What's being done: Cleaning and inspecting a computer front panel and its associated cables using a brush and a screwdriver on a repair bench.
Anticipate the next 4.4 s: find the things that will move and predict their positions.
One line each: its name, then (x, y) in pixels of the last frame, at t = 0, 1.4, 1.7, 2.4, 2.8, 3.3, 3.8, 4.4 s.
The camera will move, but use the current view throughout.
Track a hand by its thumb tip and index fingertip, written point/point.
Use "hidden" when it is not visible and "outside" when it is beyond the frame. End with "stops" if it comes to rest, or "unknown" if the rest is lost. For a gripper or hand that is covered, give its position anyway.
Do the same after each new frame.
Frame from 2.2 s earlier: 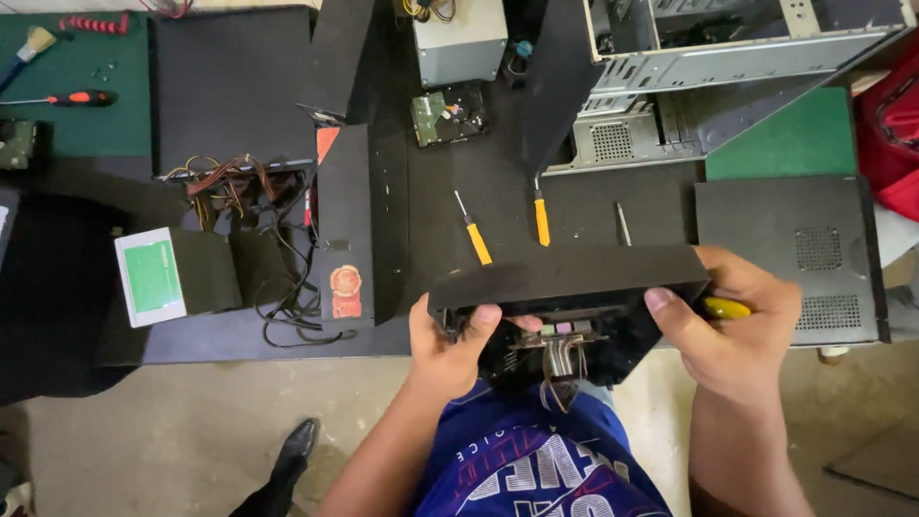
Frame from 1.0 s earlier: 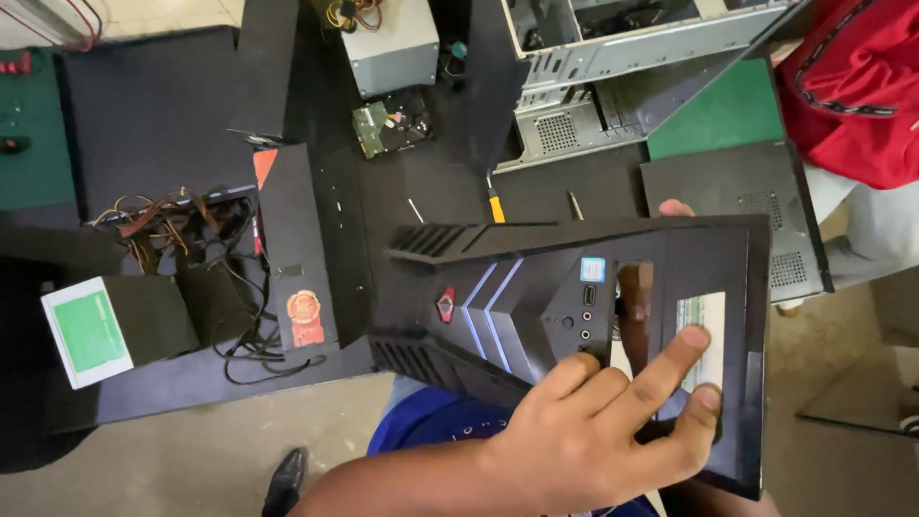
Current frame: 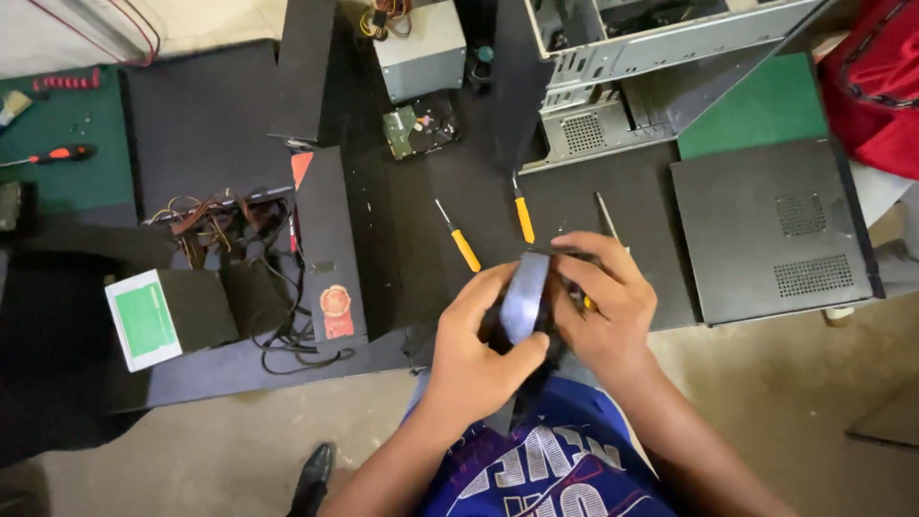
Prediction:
black computer front panel with cables: (526, 330) (537, 333) (542, 365) (537, 352) (519, 363) (520, 360) (501, 303) (522, 318)
blue and yellow handled brush: (583, 299) (654, 316) (638, 348) (617, 308) (613, 304) (615, 290) (767, 363) (547, 299)
left hand: (537, 334)/(534, 267) (523, 382)/(510, 307) (524, 419)/(516, 334) (517, 436)/(508, 340) (509, 420)/(512, 339) (496, 381)/(493, 306) (447, 328)/(442, 249) (485, 336)/(491, 280)
right hand: (559, 268)/(552, 268) (584, 304)/(599, 291) (579, 299)/(561, 305) (558, 347)/(551, 351) (559, 324)/(530, 334) (536, 309)/(523, 305) (784, 360)/(760, 337) (579, 363)/(594, 329)

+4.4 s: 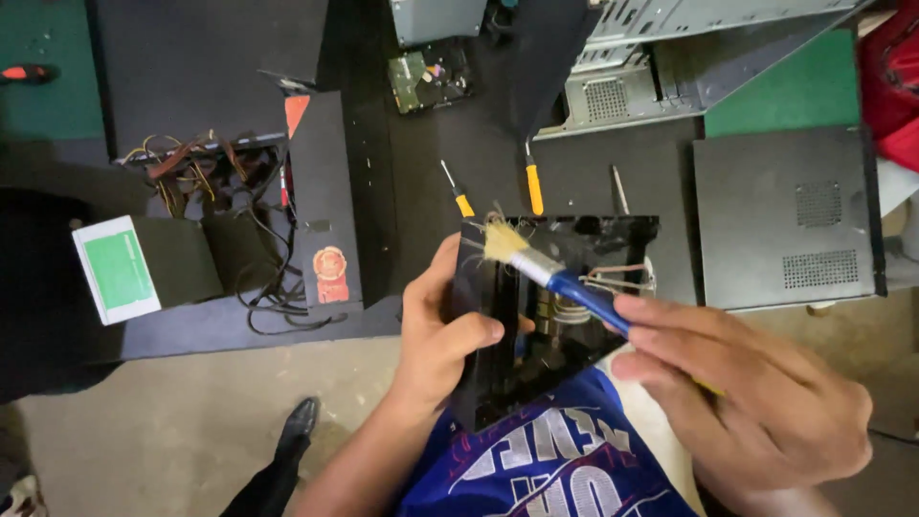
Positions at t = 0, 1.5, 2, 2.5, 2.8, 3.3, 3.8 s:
black computer front panel with cables: (546, 309) (524, 305) (510, 293) (544, 273) (536, 258) (549, 282) (567, 289)
blue and yellow handled brush: (582, 293) (635, 282) (663, 265) (534, 423) (582, 399) (524, 413) (548, 402)
left hand: (505, 325)/(513, 263) (449, 351)/(458, 251) (415, 360)/(370, 289) (471, 357)/(438, 233) (480, 346)/(450, 214) (484, 349)/(483, 230) (512, 346)/(507, 240)
right hand: (612, 366)/(634, 331) (658, 295)/(686, 295) (679, 280)/(698, 279) (587, 499)/(606, 478) (713, 483)/(666, 434) (579, 479)/(586, 459) (605, 458)/(617, 428)

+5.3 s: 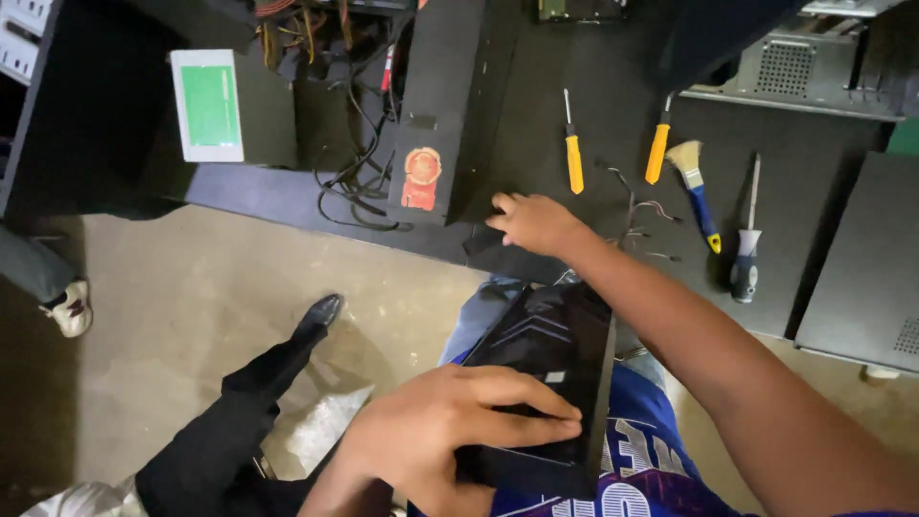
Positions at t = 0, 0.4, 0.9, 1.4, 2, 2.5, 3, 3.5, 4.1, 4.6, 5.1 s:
black computer front panel with cables: (543, 373) (540, 379) (574, 337) (614, 240) (649, 255) (649, 255) (646, 254) (640, 244) (644, 237) (655, 240) (644, 238)
black drive bay cover: (488, 241) (542, 239) (637, 236) (789, 230) (653, 227) (652, 223) (652, 219) (643, 207) (649, 208) (654, 211) (647, 216)
left hand: (497, 483)/(573, 434) (482, 446)/(543, 394) (508, 364)/(595, 326) (636, 182)/(673, 181) (716, 191)/(708, 200) (714, 190)/(690, 188) (709, 190)/(688, 184) (704, 178)/(688, 187) (692, 177)/(668, 161) (651, 171)/(640, 166) (626, 215)/(613, 170)
right hand: (510, 241)/(495, 221) (551, 215)/(546, 215) (556, 234)/(561, 221) (786, 242)/(818, 228) (683, 232)/(693, 225) (694, 233)/(696, 226) (698, 226)/(697, 225) (681, 216)/(693, 213) (681, 222)/(806, 203) (686, 217)/(707, 218) (656, 215)/(682, 214)

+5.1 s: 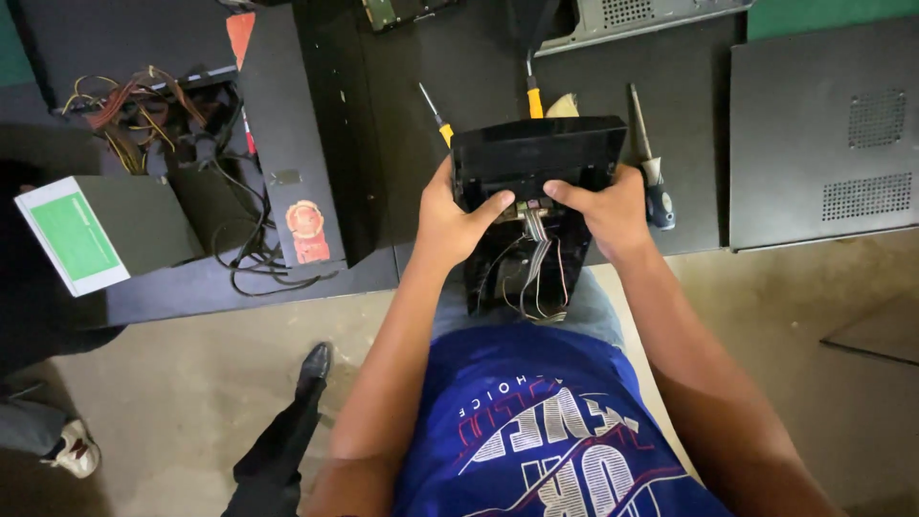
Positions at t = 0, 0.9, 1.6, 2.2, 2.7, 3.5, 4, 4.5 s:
black computer front panel with cables: (534, 208) (526, 198) (524, 198) (519, 200) (503, 216) (537, 215) (542, 205) (545, 200)
black drive bay cover: (528, 187) (528, 176) (528, 179) (523, 189) (507, 206) (535, 206) (542, 191) (544, 187)
left hand: (507, 194)/(483, 153) (494, 185)/(472, 151) (489, 185)/(466, 142) (480, 199)/(456, 158) (474, 211)/(442, 172) (504, 210)/(485, 184) (507, 201)/(492, 184) (511, 200)/(497, 175)
right hand: (535, 184)/(561, 173) (549, 193)/(557, 170) (557, 182)/(567, 175) (555, 198)/(564, 188) (551, 213)/(561, 208) (554, 217)/(569, 197) (578, 201)/(631, 194) (580, 185)/(599, 182)

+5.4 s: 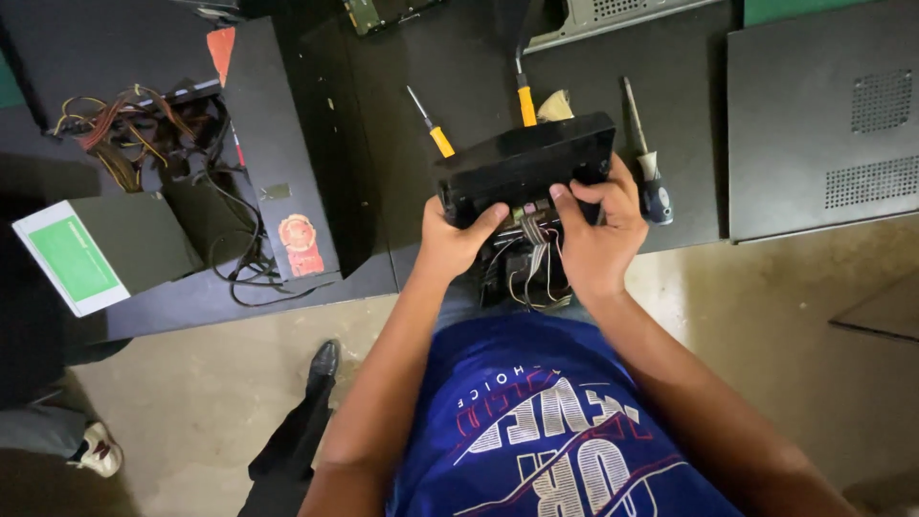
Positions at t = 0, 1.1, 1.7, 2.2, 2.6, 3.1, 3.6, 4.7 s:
black computer front panel with cables: (526, 201) (531, 209) (530, 205) (472, 222) (502, 225) (512, 214) (532, 206) (500, 209)
black drive bay cover: (526, 191) (530, 201) (536, 213) (760, 147) hidden hidden hidden hidden
left hand: (501, 207)/(496, 194) (497, 209)/(476, 185) (505, 218)/(481, 189) (391, 193)/(397, 209) (409, 168)/(426, 205) (417, 156)/(418, 214) (437, 149)/(424, 207) (421, 110)/(444, 144)
right hand: (559, 189)/(571, 190) (568, 199)/(583, 202) (569, 220)/(581, 241) (784, 190)/(823, 142) (557, 180)/(577, 165) (556, 194)/(548, 152) (611, 185)/(599, 147) (544, 231)/(536, 208)

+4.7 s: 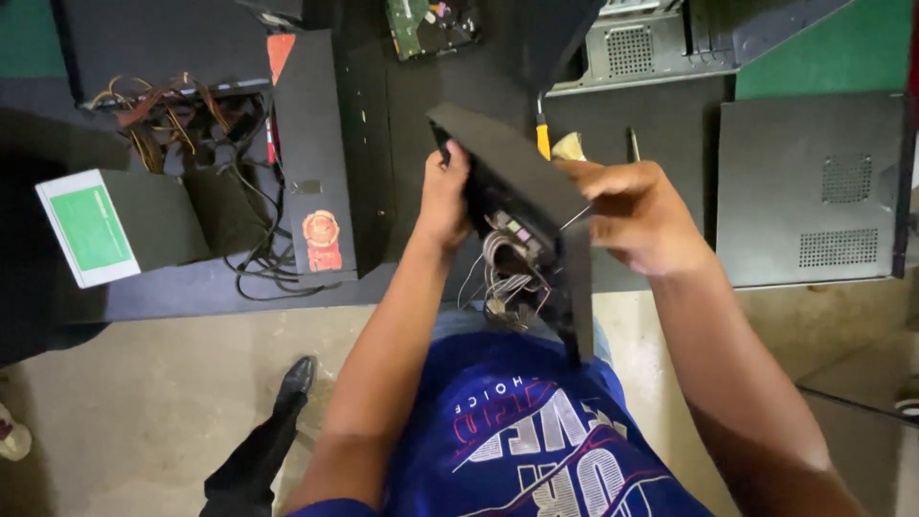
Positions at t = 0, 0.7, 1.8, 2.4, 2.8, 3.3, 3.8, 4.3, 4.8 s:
black computer front panel with cables: (524, 230) (464, 343) (452, 403) (467, 411) (482, 401) (495, 392) (479, 395) (474, 396) (481, 388)
black drive bay cover: hidden (618, 329) (492, 382) (501, 392) (515, 369) (531, 350) (525, 369) (520, 369) (517, 364)
left hand: (467, 133)/(479, 166) (430, 232)/(455, 237) (447, 282)/(485, 287) (472, 284)/(489, 287) (466, 258)/(488, 270) (475, 258)/(496, 268) (475, 249)/(485, 249) (472, 255)/(478, 264) (483, 256)/(479, 261)
right hand: (577, 245)/(570, 225) (657, 346)/(614, 325) (508, 458)/(485, 419) (511, 470)/(486, 381) (531, 443)/(533, 298) (550, 430)/(523, 275) (546, 463)/(503, 311) (539, 464)/(503, 313) (537, 458)/(504, 315)

